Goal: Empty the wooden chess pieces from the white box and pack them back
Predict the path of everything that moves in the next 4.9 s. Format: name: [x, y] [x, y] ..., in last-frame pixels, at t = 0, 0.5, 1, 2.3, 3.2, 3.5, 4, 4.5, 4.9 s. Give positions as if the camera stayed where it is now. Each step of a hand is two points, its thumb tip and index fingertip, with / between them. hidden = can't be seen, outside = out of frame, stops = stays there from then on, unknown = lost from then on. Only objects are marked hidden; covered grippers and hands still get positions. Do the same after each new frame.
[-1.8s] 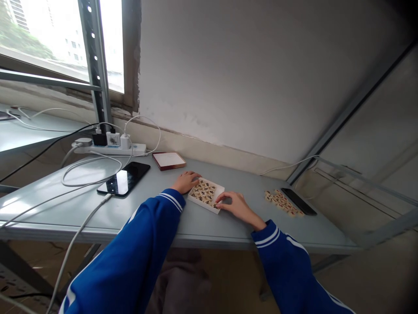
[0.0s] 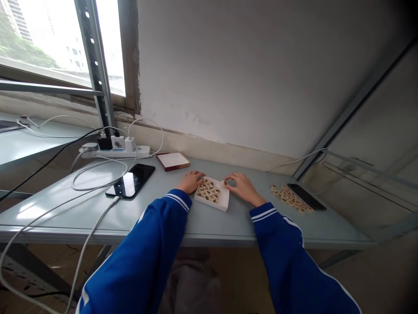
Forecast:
round wooden chess piece: [226, 182] [245, 185] hidden hidden hidden hidden hidden hidden hidden
round wooden chess piece: hidden hidden hidden hidden hidden hidden [216, 197] [252, 194] hidden
right hand: [226, 185]/[226, 181] [252, 189]/[244, 184] [246, 184]/[239, 179] [244, 194]/[236, 190] [268, 194]/[265, 194] [254, 192]/[248, 190] [222, 203]/[213, 198] [256, 198]/[255, 193] [297, 206]/[298, 201]

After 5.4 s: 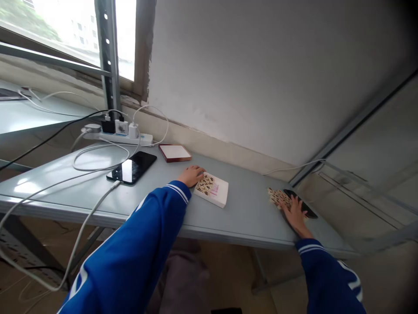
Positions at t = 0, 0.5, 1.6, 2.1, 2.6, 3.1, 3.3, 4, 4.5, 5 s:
round wooden chess piece: hidden hidden [206, 178] [246, 184] hidden hidden hidden hidden hidden hidden
round wooden chess piece: hidden hidden hidden hidden hidden [207, 185] [223, 179] hidden hidden hidden
right hand: [281, 201]/[291, 194] [212, 181]/[207, 177] [211, 185]/[205, 183] [247, 186]/[244, 182] [244, 184]/[239, 178] [209, 188]/[205, 186] [225, 183]/[221, 179] [238, 187]/[231, 184] [210, 193]/[209, 193] [210, 195]/[204, 191]

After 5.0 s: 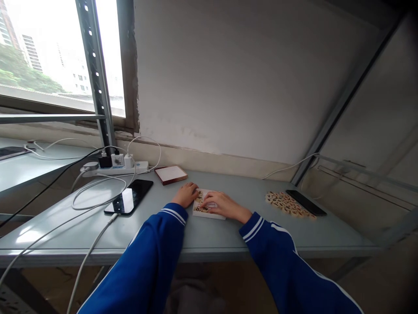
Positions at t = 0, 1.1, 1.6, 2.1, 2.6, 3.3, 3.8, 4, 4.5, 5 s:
round wooden chess piece: hidden [212, 196] [245, 192] hidden hidden hidden hidden hidden hidden hidden
round wooden chess piece: hidden hidden hidden hidden [202, 200] [261, 199] hidden hidden hidden hidden
round wooden chess piece: hidden hidden hidden hidden hidden hidden hidden [198, 193] [226, 188] [251, 194]
right hand: [208, 212]/[202, 209] [212, 198]/[210, 197] [246, 192]/[244, 191] [232, 191]/[227, 186] [205, 205]/[201, 202] [263, 200]/[259, 200] [201, 206]/[196, 200] [202, 201]/[198, 197] [227, 192]/[225, 188] [251, 193]/[249, 192]

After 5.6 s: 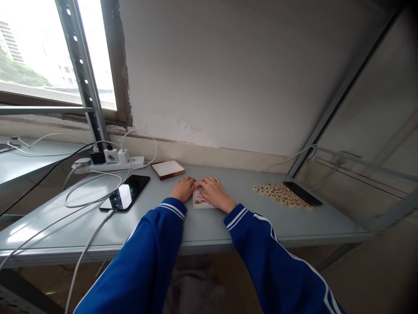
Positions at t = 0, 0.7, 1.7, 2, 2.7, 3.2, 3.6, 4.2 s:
round wooden chess piece: [200, 186] [225, 186] [281, 187] [279, 186] hidden hidden hidden hidden
right hand: [202, 192]/[199, 188] [226, 189]/[228, 186] [280, 187]/[282, 186] [279, 185]/[281, 186] [275, 180]/[274, 180] [266, 174]/[260, 169] [210, 196]/[202, 193] [253, 190]/[249, 187]

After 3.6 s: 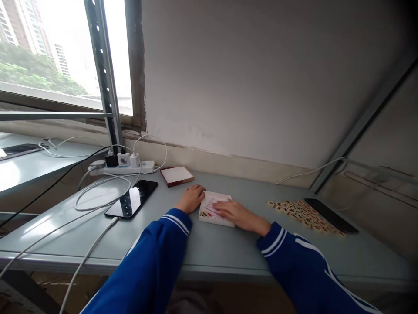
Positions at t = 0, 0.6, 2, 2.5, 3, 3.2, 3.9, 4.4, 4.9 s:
folded pink-printed sheet: [214, 208] [214, 208] [214, 208] [214, 208] [214, 208] [214, 208] [238, 198] [242, 209] [221, 178]
round wooden chess piece: [204, 214] [204, 214] [240, 189] hidden hidden hidden hidden hidden hidden
left hand: [204, 192]/[205, 192] [204, 192]/[206, 192] [205, 192]/[207, 192] [208, 191]/[210, 192] [207, 192]/[210, 192] [206, 192]/[208, 192] [199, 183]/[200, 183] [201, 180]/[202, 182] [212, 181]/[211, 179]
right hand: [218, 210]/[210, 205] [267, 206]/[262, 201] [244, 190]/[242, 187] unknown

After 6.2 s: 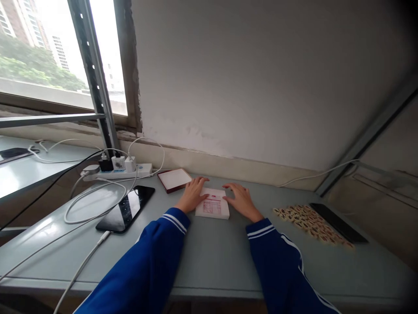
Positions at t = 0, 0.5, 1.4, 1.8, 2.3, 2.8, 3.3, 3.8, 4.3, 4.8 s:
folded pink-printed sheet: [212, 205] [222, 219] stops
white box: [213, 204] [213, 204] [221, 216] stops
round wooden chess piece: hidden [271, 211] [213, 202] stops
round wooden chess piece: hidden hidden hidden [279, 213] [272, 214] [244, 193] [231, 198] [219, 203] stops
round wooden chess piece: hidden hidden hidden hidden hidden hidden hidden [269, 210] [226, 205] [225, 206]
left hand: [207, 194]/[209, 182] [197, 184]/[194, 185] [212, 194]/[210, 196] [216, 202]/[213, 198] [215, 202]/[212, 198] [215, 199]/[214, 197] [220, 200]/[217, 190] [219, 207]/[218, 199] [217, 208]/[217, 199] [211, 198]/[213, 197]
right hand: [228, 197]/[226, 188] [276, 210]/[274, 209] [233, 196]/[229, 194] [286, 216]/[284, 213] [277, 216]/[276, 216] [246, 197]/[245, 193] [244, 198]/[238, 194] [262, 208]/[262, 205] [228, 207]/[227, 204] [245, 198]/[241, 197]

